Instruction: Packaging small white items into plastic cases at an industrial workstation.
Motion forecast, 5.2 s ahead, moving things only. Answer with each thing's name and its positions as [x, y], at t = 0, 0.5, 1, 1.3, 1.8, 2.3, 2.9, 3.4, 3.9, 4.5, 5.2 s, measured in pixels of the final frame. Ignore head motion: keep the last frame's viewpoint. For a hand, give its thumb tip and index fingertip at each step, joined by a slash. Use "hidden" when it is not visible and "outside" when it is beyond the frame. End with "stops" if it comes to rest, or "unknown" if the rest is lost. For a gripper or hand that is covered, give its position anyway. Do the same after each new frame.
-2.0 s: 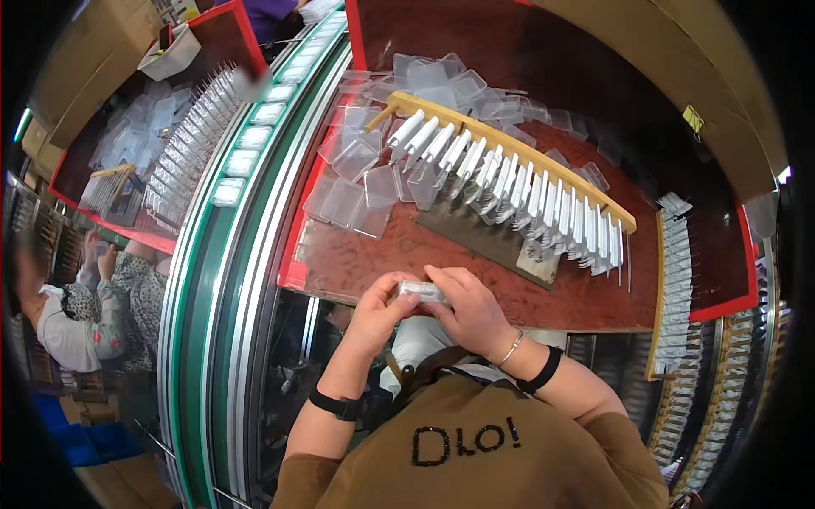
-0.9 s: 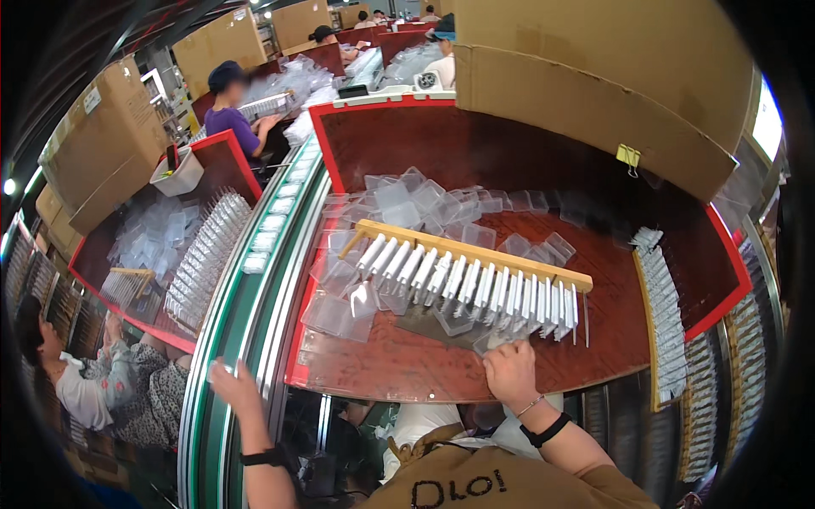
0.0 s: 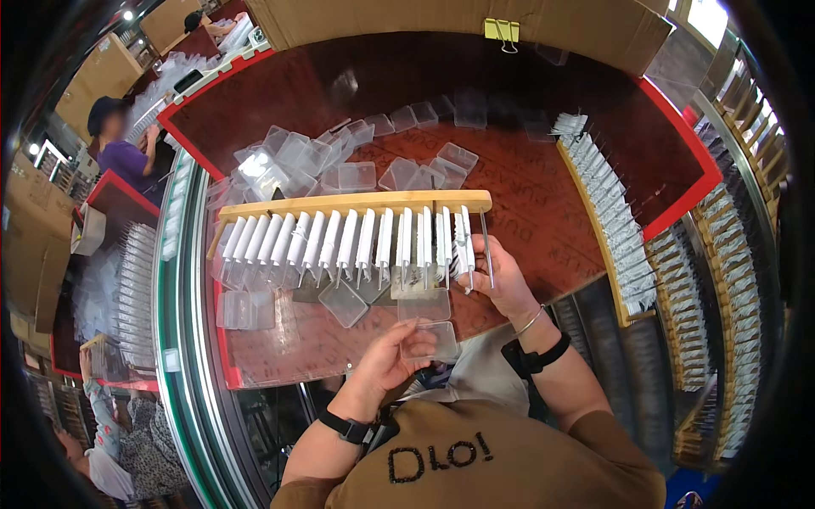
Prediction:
clear plastic case: [427, 324] [445, 315] [431, 316] [427, 312] [418, 316] [413, 317] [344, 356] [280, 378] [281, 389] [181, 413] [148, 285]
clear plastic case: [349, 299] [349, 299] [349, 299] [349, 299] [349, 299] [349, 299] [349, 299] [349, 299] [349, 299] [349, 302] [358, 345]
bunch of white floss picks: [465, 255] [467, 321] [436, 325] [431, 323] [422, 334] hidden hidden hidden hidden hidden hidden
bunch of white floss picks: [463, 223] [463, 223] [463, 223] [463, 223] [464, 238] [428, 331] [364, 360] hidden hidden hidden hidden
left hand: [409, 323]/[425, 323] [422, 300]/[449, 307] [409, 299]/[436, 302] [416, 303]/[428, 301] [410, 314]/[416, 312] [403, 305]/[421, 312] [323, 327]/[368, 335] [304, 369]/[306, 351] [320, 381]/[310, 365] [192, 417]/[175, 410] [325, 347]/[343, 339]
right hand: [461, 277]/[462, 251] [456, 341]/[468, 305] [436, 344]/[446, 306] [436, 333]/[450, 287] [459, 254]/[460, 226] [436, 349]/[436, 311] [365, 335]/[368, 303] [318, 375]/[310, 356] [334, 382]/[318, 358] [350, 343]/[333, 299] [393, 378]/[371, 355]

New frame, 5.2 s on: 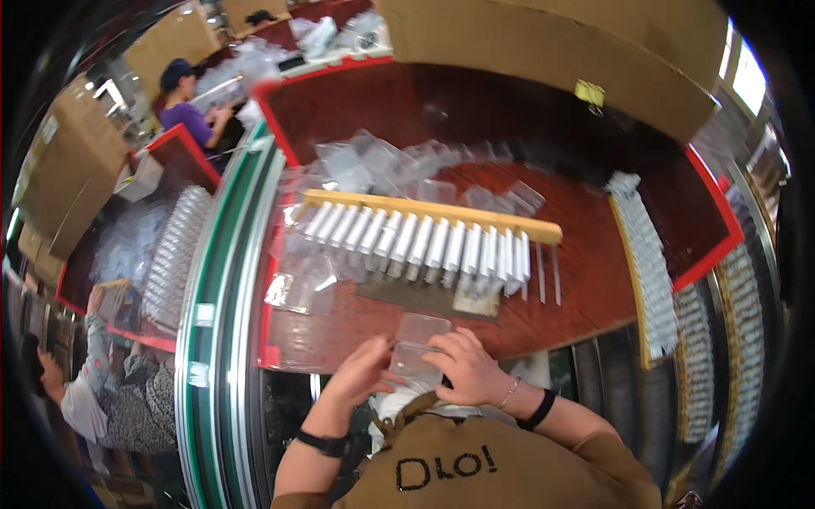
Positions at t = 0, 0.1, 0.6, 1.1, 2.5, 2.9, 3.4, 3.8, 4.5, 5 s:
clear plastic case: [418, 346] [436, 349] [473, 334] [489, 323] [430, 338] [349, 365] [320, 365] [190, 410] [184, 387] [184, 387]
clear plastic case: hidden hidden hidden hidden hidden [348, 264] [348, 264] [348, 264] [328, 345] [354, 331]
bunch of white floss picks: [523, 261] [523, 261] [520, 279] [505, 331] [429, 355] hidden hidden hidden hidden hidden
left hand: [382, 343]/[395, 341] [424, 345]/[431, 343] [452, 326]/[462, 335] [465, 315]/[489, 325] [393, 323]/[427, 333] [361, 365]/[366, 353] [348, 356]/[344, 345] [200, 421]/[182, 410] [317, 344]/[326, 332] [344, 344]/[343, 331]
right hand: [441, 383]/[429, 357] [452, 386]/[442, 356] [504, 301]/[510, 271] [489, 360]/[499, 318] [437, 331]/[447, 304] [379, 374]/[371, 351] [353, 374]/[347, 357] [351, 309]/[357, 272] [324, 374]/[320, 338] [425, 97]/[420, 110]

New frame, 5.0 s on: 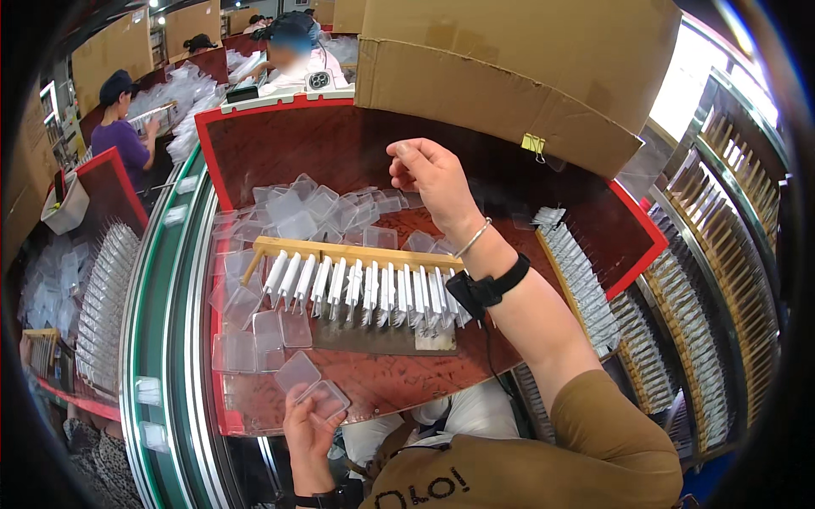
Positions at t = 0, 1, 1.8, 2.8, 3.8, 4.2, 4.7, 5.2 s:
clear plastic case: [312, 386] [404, 381] [423, 371] [426, 374] [330, 422] [254, 441] [177, 508] [161, 465]
clear plastic case: [283, 330] [283, 330] [283, 330] [283, 330] [283, 330] [283, 330] [283, 359] [372, 397]
bunch of white floss picks: [456, 300] [452, 318] [424, 386] hidden hidden hidden hidden hidden
bunch of white floss picks: hidden [455, 285] [455, 285] [426, 392] hidden hidden hidden hidden
left hand: [309, 400]/[304, 387] [384, 379]/[398, 382] [400, 362]/[420, 364] [393, 366]/[415, 370] [344, 425]/[329, 411] [254, 441]/[231, 429] outside [364, 404]/[369, 399]
right hand: [402, 147]/[393, 158] [450, 338]/[453, 308] [446, 384]/[449, 344] [429, 409]/[419, 371] [352, 420]/[340, 408] [300, 447]/[273, 428] [306, 381]/[293, 367] [403, 410]/[398, 382]

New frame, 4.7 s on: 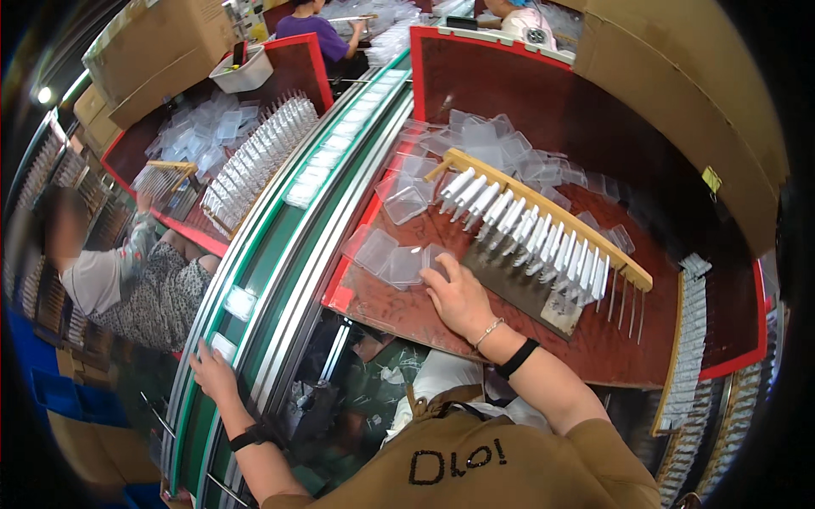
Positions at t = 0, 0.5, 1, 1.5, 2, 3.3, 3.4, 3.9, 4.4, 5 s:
clear plastic case: [223, 347] [295, 207] stops
clear plastic case: [423, 263] [480, 336] [519, 330] [539, 332] [518, 327] [427, 343] [420, 346] [407, 338] [309, 308] [269, 253]
clear plastic case: [391, 261] [391, 261] [391, 261] [391, 261] [391, 261] [391, 261] [391, 261] [391, 261] [391, 261] [440, 319]
bunch of white floss picks: hidden [587, 281] [588, 291] [542, 348] [517, 347] hidden hidden hidden hidden hidden
left hand: [214, 355]/[197, 344] [469, 339]/[475, 338] [501, 322]/[513, 331] [521, 313]/[548, 328] [514, 330]/[515, 326] [416, 341]/[424, 326] [410, 344]/[418, 331] [395, 338]/[399, 327] [300, 315]/[282, 298] [372, 326]/[353, 282]
right hand: [431, 293]/[427, 275] [498, 363]/[510, 335] [578, 303]/[586, 285] [525, 363]/[547, 335] [579, 284]/[588, 267] [438, 358]/[438, 330] [433, 359]/[432, 332] [413, 350]/[416, 331] [374, 324]/[368, 287] [449, 344]/[451, 310]

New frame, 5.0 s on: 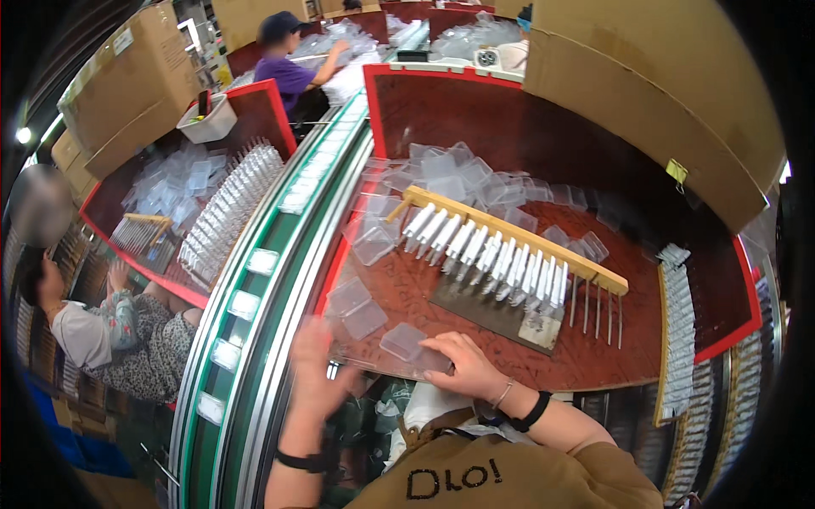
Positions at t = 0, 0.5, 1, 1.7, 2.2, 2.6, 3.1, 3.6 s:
clear plastic case: [418, 350] [482, 351] [512, 347] [514, 338] [505, 336] [510, 342] [450, 364] [426, 374]
bunch of white floss picks: [559, 290] [551, 289] [549, 300] [501, 357] [493, 357] hidden hidden hidden
bunch of white floss picks: hidden hidden [552, 272] [552, 272] [544, 317] [489, 363] hidden hidden
left hand: [353, 364]/[329, 324] [464, 347]/[470, 352] [488, 342]/[499, 346] [485, 333]/[498, 339] [474, 338]/[480, 342] [454, 333]/[479, 349] [431, 366]/[432, 346] [428, 383]/[419, 366]
right hand: [430, 373]/[427, 340] [543, 306]/[557, 287] [529, 319]/[546, 295] [525, 337]/[549, 303] [531, 330]/[545, 312] [487, 357]/[515, 317] [452, 382]/[451, 357] [441, 386]/[440, 360]

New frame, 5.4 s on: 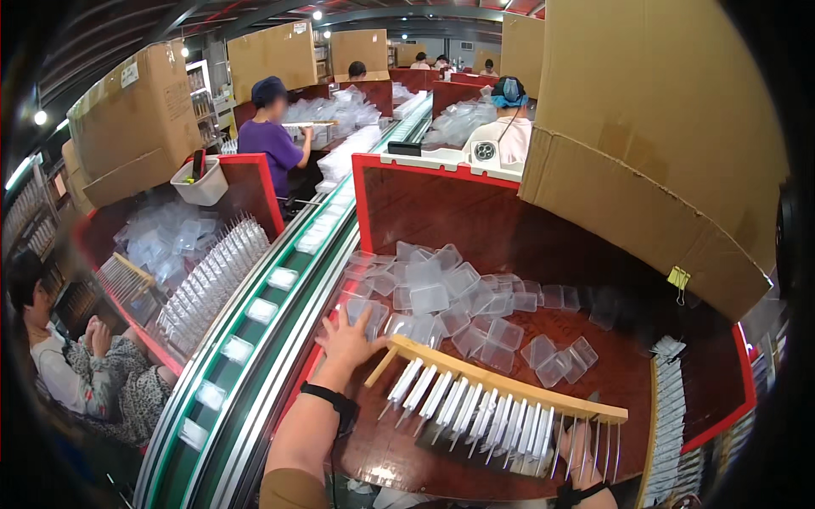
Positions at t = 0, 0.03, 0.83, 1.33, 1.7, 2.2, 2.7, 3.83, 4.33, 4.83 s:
clear plastic case: [365, 316] [365, 317] [397, 402] [421, 459] [425, 461] [469, 474] [497, 475] [450, 457] [421, 462] [381, 460]
bunch of white floss picks: hidden hidden hidden hidden [533, 423] [535, 440] [502, 494] [448, 471] hidden hidden
bunch of white floss picks: hidden hidden hidden hidden hidden [545, 408] [545, 408] [508, 503] [410, 489] [375, 479]
left hand: [385, 345]/[367, 314] [389, 347]/[371, 319] [384, 459]/[383, 426] [412, 462]/[392, 439] [403, 462]/[398, 456] [459, 471]/[461, 470] [473, 462]/[493, 471] [435, 453]/[450, 455] [413, 455]/[423, 456] [363, 452]/[378, 453]
right hand: [564, 414]/[576, 401] [564, 414]/[576, 401] [536, 448]/[561, 426] [502, 486]/[522, 463] [520, 469]/[544, 445] [520, 460]/[539, 431] [494, 508]/[511, 478] [499, 507]/[511, 486] [412, 491]/[412, 471] [376, 485]/[380, 454]

